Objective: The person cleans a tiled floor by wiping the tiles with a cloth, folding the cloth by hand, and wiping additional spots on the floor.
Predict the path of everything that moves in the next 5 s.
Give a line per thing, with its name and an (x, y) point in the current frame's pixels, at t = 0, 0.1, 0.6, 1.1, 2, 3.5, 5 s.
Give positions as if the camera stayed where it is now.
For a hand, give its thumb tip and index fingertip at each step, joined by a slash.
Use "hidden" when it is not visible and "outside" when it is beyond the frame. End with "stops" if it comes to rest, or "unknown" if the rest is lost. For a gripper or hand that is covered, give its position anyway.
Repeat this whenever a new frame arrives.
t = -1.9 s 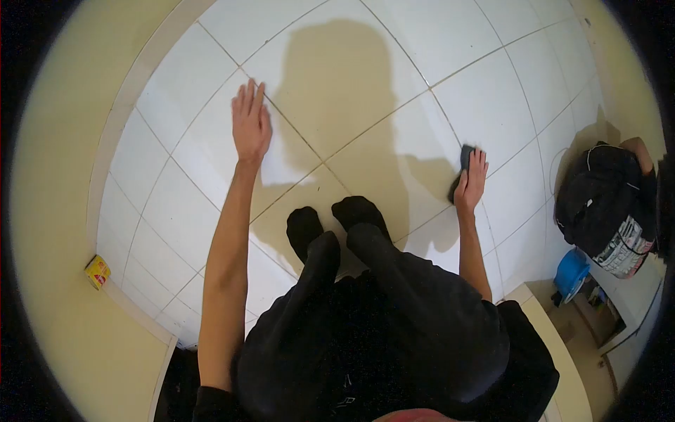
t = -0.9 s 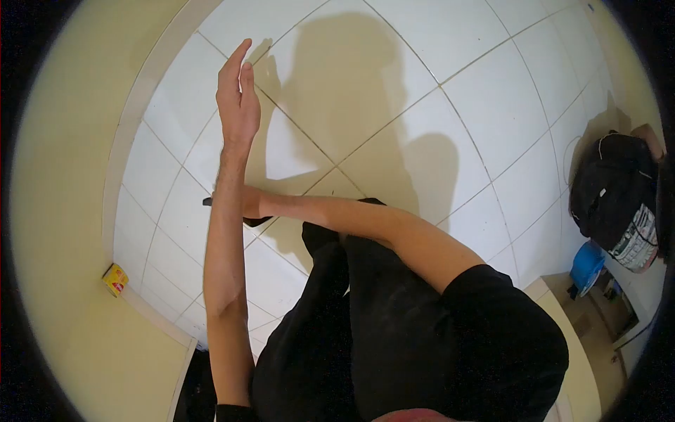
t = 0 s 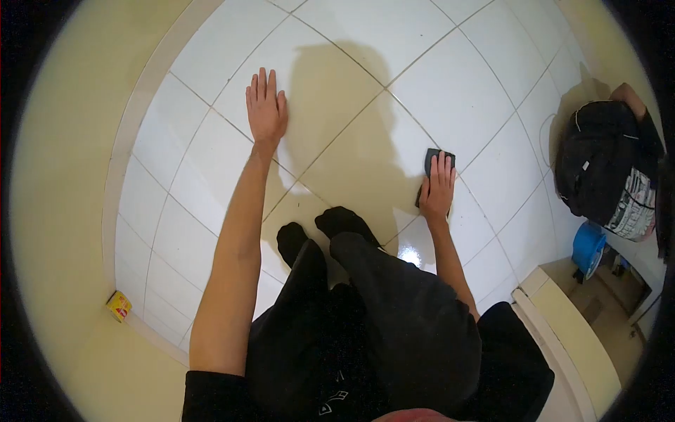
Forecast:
dark cleaning cloth: (435, 173) (447, 169) (459, 93) (264, 160) (457, 188) outside outside
left hand: (280, 92)/(272, 71) (280, 92)/(272, 71) (278, 91)/(271, 72) (263, 60)/(261, 43) (289, 83)/(285, 62) (286, 87)/(283, 61) (273, 82)/(254, 64)
right hand: (428, 178)/(436, 156) (444, 171)/(455, 153) (458, 90)/(464, 76) (236, 175)/(226, 165) (455, 189)/(470, 171) outside outside

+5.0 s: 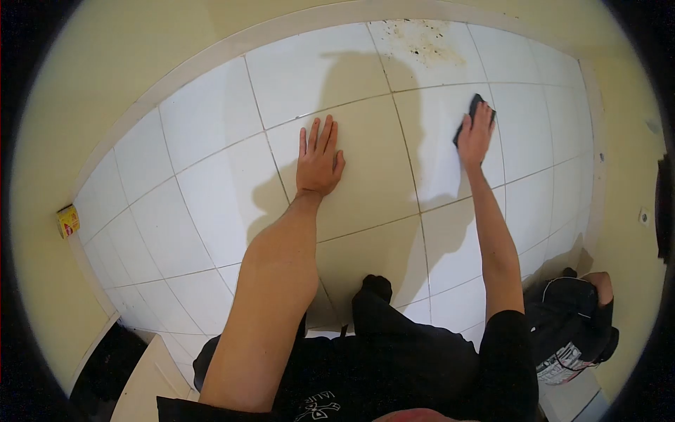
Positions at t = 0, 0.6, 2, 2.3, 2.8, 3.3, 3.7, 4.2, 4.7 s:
dark cleaning cloth: (474, 120) (392, 140) (512, 179) (525, 137) (507, 77) (439, 138) (449, 162) (512, 241) (543, 187)
right hand: (467, 116)/(481, 103) (378, 140)/(379, 116) (515, 173)/(524, 167) (526, 131)/(535, 125) (507, 75)/(509, 62) (426, 146)/(422, 124) (438, 174)/(435, 151) (512, 240)/(524, 233) (546, 181)/(551, 183)

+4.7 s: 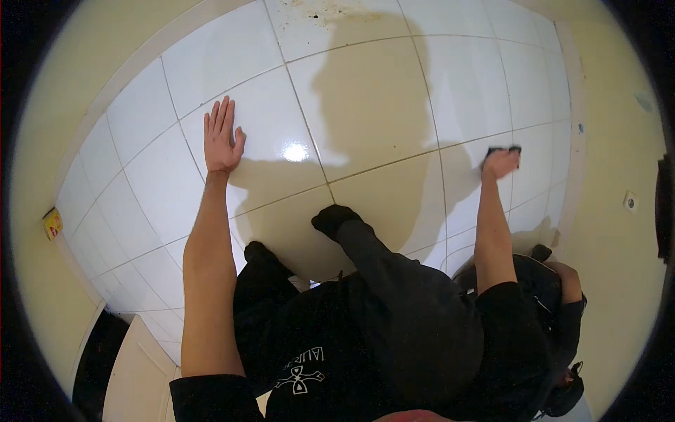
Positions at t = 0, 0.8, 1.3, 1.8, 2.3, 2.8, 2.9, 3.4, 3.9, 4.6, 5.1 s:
dark cleaning cloth: (501, 155) (322, 133) (439, 187) (375, 140) (284, 118) (437, 194) (425, 204) (285, 130) (410, 122) (471, 135) (356, 73)
right hand: (504, 149)/(512, 151) (311, 145)/(299, 122) (442, 187)/(454, 174) (370, 148)/(375, 125) (280, 112)/(269, 96) (442, 191)/(442, 173) (427, 209)/(424, 192) (276, 136)/(268, 113) (420, 110)/(420, 95) (474, 128)/(485, 116) (356, 69)/(345, 50)

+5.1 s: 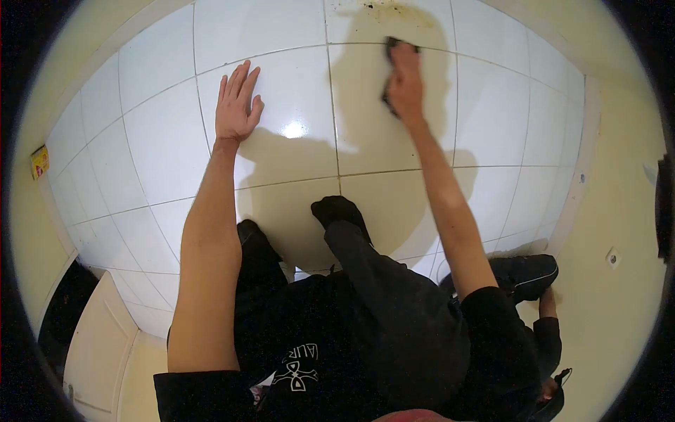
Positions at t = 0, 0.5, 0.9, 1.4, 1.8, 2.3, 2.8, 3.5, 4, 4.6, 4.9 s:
dark cleaning cloth: (398, 74) (365, 116) (467, 184) (482, 120) (478, 58) (415, 22) (443, 39) (432, 9) (415, 6) (417, 11) (434, 16)
right hand: (398, 70)/(393, 48) (371, 103)/(361, 85) (475, 176)/(481, 163) (484, 117)/(495, 107) (477, 56)/(486, 47) (409, 15)/(416, 2) (451, 27)/(456, 15) outside outside outside (433, 16)/(433, 3)

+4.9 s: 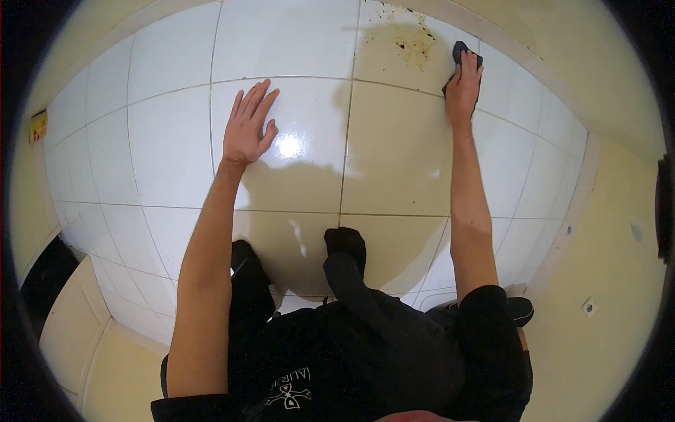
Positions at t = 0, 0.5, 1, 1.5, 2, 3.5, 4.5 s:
dark cleaning cloth: (461, 66) (449, 51) (423, 42) (398, 33) (390, 43) (398, 49) (367, 33)
right hand: (459, 67)/(462, 52) (437, 49)/(446, 33) (414, 34)/(417, 16) (389, 29)/(384, 7) (389, 18)/(380, 2) (383, 22)/(365, 21) (342, 7)/(337, 10)

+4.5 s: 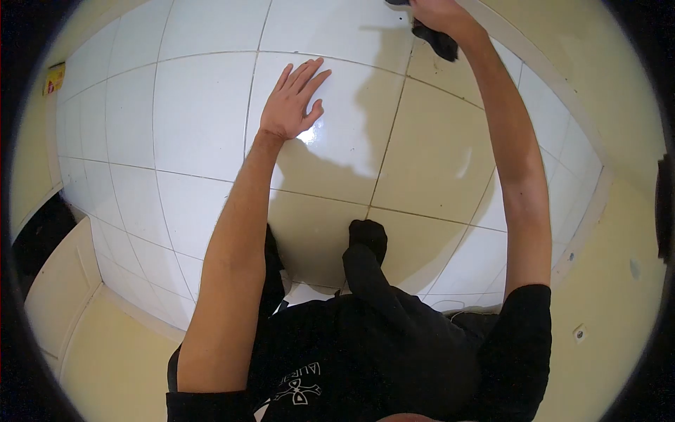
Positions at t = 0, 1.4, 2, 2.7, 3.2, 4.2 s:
dark cleaning cloth: (431, 35) (457, 65) (449, 79) (472, 68) (462, 54) (444, 72)
right hand: (413, 4)/(406, 6) (435, 45)/(424, 43) (428, 54)/(409, 54) (485, 48)/(479, 33) (459, 27)/(450, 11) (441, 55)/(424, 35)

